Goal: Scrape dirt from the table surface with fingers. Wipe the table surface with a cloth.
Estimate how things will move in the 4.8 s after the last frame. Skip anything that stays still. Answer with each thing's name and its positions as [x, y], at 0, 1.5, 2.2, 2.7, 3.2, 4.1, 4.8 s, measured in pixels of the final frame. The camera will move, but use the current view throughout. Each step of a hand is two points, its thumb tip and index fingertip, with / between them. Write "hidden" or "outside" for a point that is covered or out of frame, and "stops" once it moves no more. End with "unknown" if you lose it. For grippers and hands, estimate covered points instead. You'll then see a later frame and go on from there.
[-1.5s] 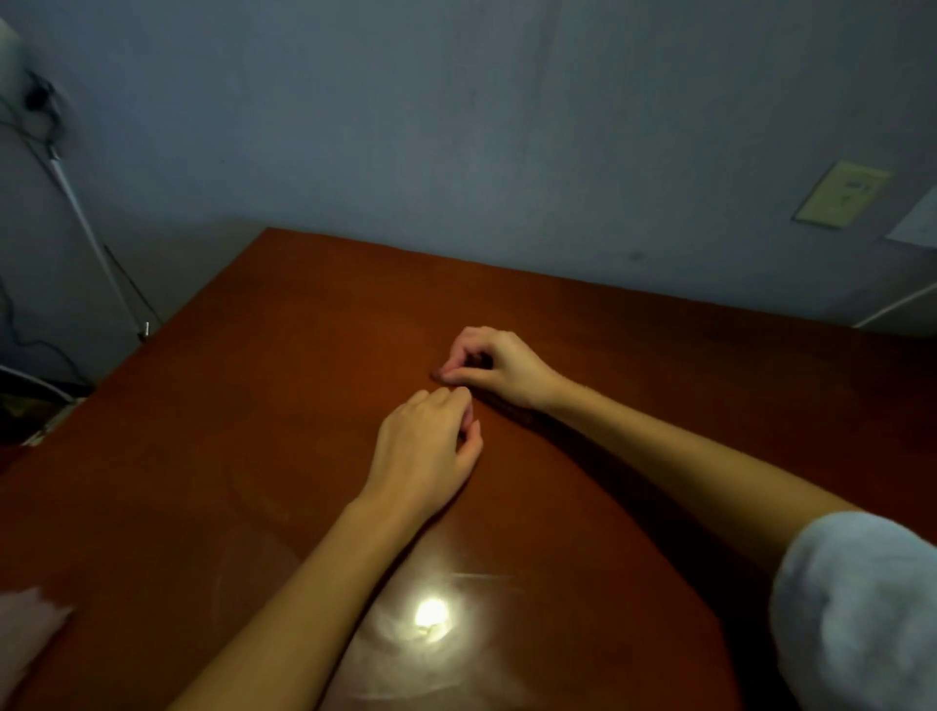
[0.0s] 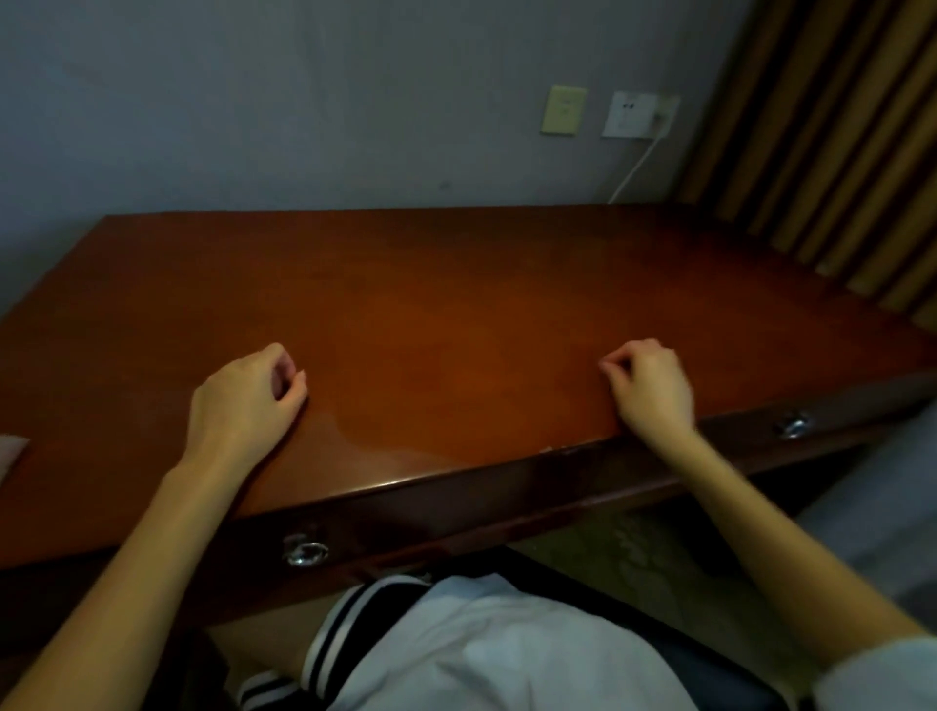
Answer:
grey cloth: [9, 454] [9, 454] outside outside outside outside outside
left hand: [304, 369]/[294, 379] [76, 408]/[59, 424] outside outside outside outside outside
right hand: [604, 364]/[602, 363] [383, 348]/[399, 342] [279, 346]/[297, 342] [171, 478]/[200, 467] outside/[9, 485] outside/[4, 512] outside

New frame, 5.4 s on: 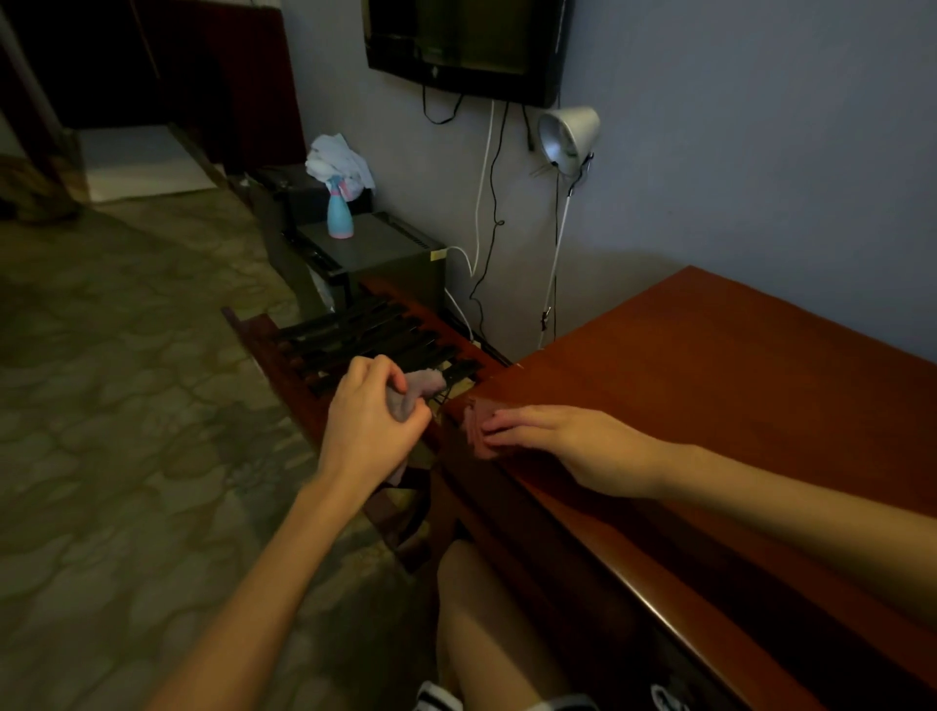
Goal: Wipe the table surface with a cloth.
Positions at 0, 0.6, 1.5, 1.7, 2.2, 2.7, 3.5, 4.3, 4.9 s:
grey cloth: [410, 396] [406, 391] [547, 385] [610, 395] [606, 435] [535, 383] [457, 449] [484, 381] [473, 399]
dark red cloth: [483, 427] [452, 410] [452, 410] [452, 410] [512, 390] [459, 379] [401, 384] [410, 394] [416, 382]
left hand: [419, 404]/[401, 393] [416, 399]/[398, 387] [569, 427]/[542, 358] [550, 426]/[536, 377] [529, 398]/[510, 351] [466, 384]/[452, 349] [406, 391]/[383, 377] [415, 404]/[394, 390] [421, 391]/[397, 378]
right hand: [550, 443]/[483, 432] [476, 413]/[453, 368] [554, 363]/[544, 344] [614, 374]/[597, 352] [607, 435]/[582, 381] [525, 385]/[529, 344] [457, 461]/[433, 408] [481, 384]/[480, 346] [493, 412]/[459, 378]

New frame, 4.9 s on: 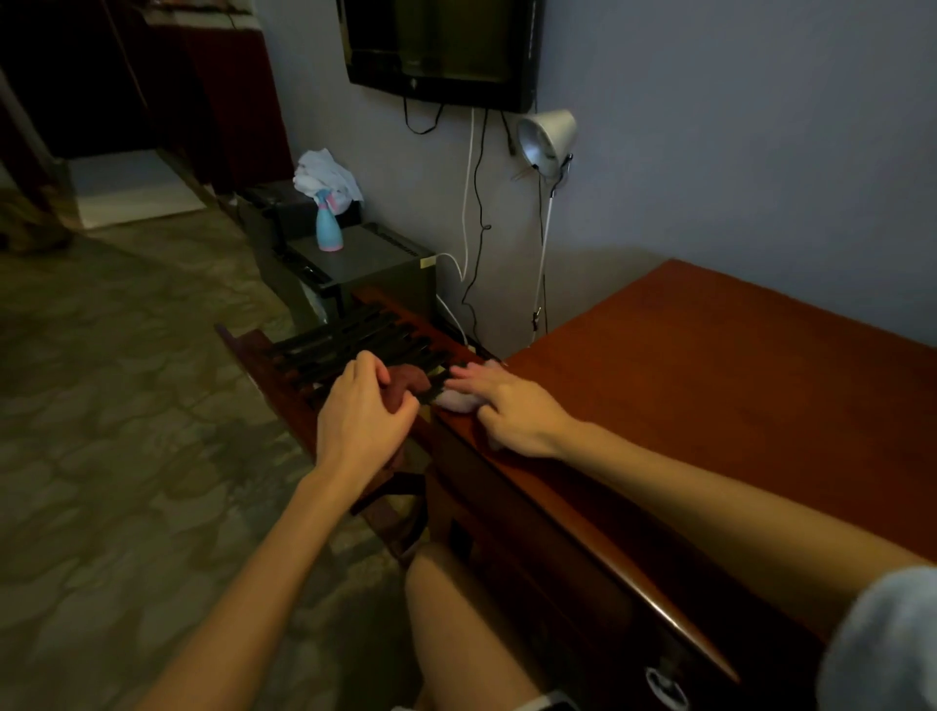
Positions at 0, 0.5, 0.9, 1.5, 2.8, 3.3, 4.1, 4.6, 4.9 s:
grey cloth: [460, 399] [462, 398] [545, 387] [546, 371] [522, 358] [532, 340] [552, 355] [563, 355] [569, 328]
dark red cloth: [404, 386] [417, 385] [455, 378] [467, 392] [508, 403] [518, 422] [493, 462] stops
left hand: [408, 394]/[384, 383] [424, 393]/[402, 380] [463, 383]/[443, 370] [476, 392]/[459, 376] [522, 384]/[505, 378] [530, 359]/[518, 379] [534, 361]/[521, 384] [542, 367]/[538, 373] [539, 363]/[534, 373]
right hand: [480, 410]/[447, 379] [477, 404]/[444, 379] [557, 392]/[529, 359] [546, 366]/[529, 341] [525, 358]/[519, 328] [532, 341]/[524, 316] [531, 332]/[546, 344] [546, 344]/[566, 356] [554, 305]/[570, 322]

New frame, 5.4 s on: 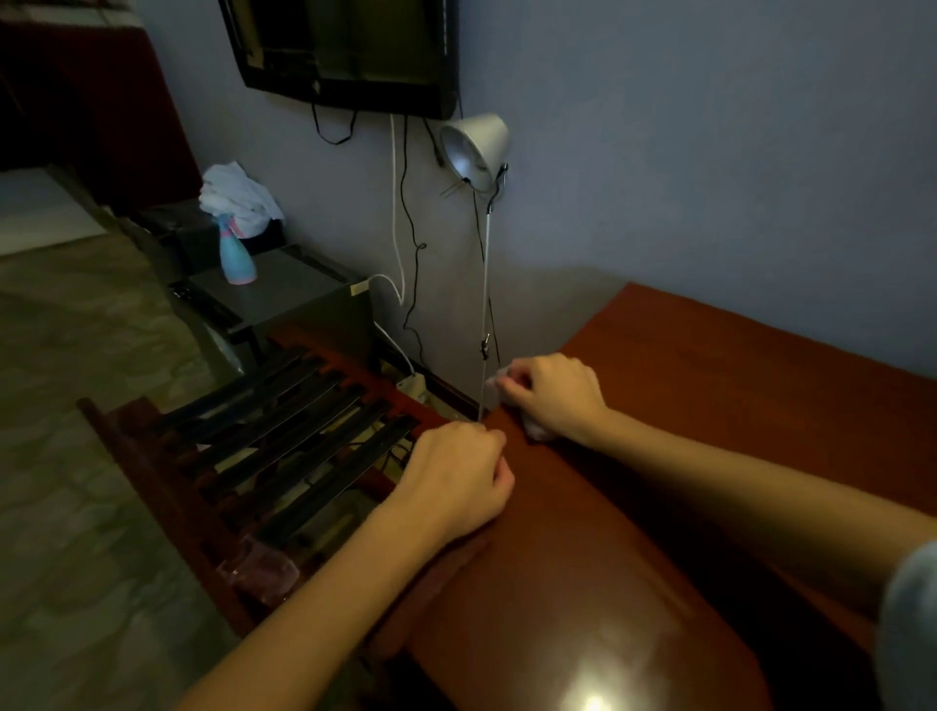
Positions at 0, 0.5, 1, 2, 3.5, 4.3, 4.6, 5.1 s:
grey cloth: [520, 403] [545, 401] [546, 391] [593, 324] [622, 339] [654, 336] [639, 299] [663, 334]
left hand: [511, 445]/[496, 458] [541, 420]/[530, 433] [540, 417]/[534, 430] [531, 429]/[524, 445] [532, 432]/[530, 442] [530, 440]/[532, 444] [532, 433]/[529, 442] [532, 432]/[529, 442]
right hand: [497, 373]/[509, 387] [522, 375]/[535, 391] [525, 368]/[535, 384] [586, 299]/[598, 319] [610, 323]/[615, 333] [649, 324]/[643, 336] [636, 281]/[643, 300] [652, 316]/[657, 331]

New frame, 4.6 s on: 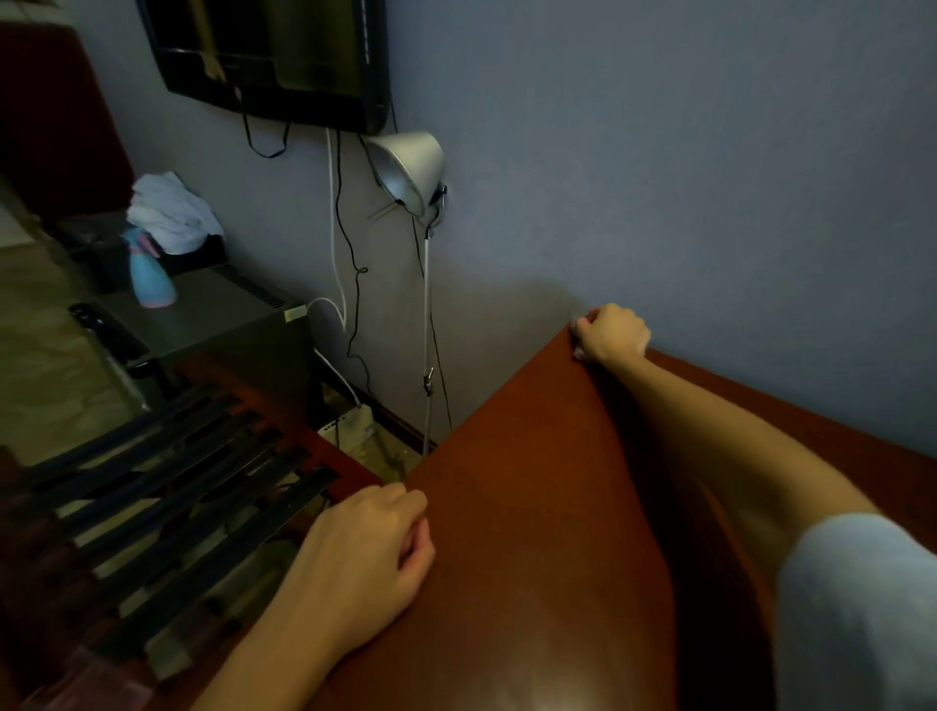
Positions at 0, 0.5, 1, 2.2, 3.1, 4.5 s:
grey cloth: [583, 342] [605, 386] [517, 390] [640, 367] [563, 419] [488, 491]
left hand: [429, 530]/[415, 553] [428, 529]/[413, 554] [427, 526]/[410, 554] [433, 525]/[414, 557] [428, 516]/[404, 547] [426, 512]/[403, 537]
right hand: [579, 320]/[587, 342] [593, 365]/[599, 381] [492, 373]/[522, 398] [622, 349]/[634, 364] [537, 391]/[541, 404] [459, 483]/[482, 509]

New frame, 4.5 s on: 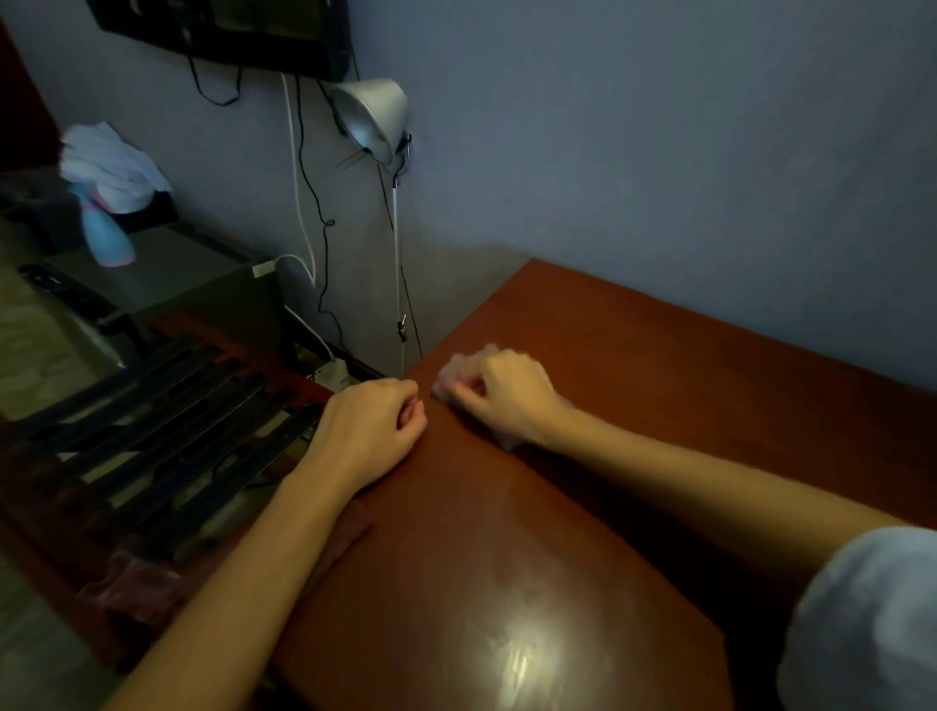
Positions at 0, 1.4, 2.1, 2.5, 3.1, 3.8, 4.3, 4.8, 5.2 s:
grey cloth: [468, 384] [460, 456] [444, 400] [444, 448] [483, 411] [505, 482] [501, 545] [398, 695] [428, 527]
left hand: [420, 399]/[404, 418] [344, 460]/[324, 496] [332, 498]/[308, 531] [330, 498]/[306, 530] [330, 498]/[307, 534] [333, 497]/[309, 539] [330, 497]/[312, 532] stops
right hand: [446, 377]/[464, 400] [436, 427]/[460, 469] [424, 364]/[445, 394] [420, 435]/[455, 459] [461, 390]/[486, 424] [479, 447]/[491, 472] [468, 532]/[504, 558] outside [399, 521]/[412, 513]

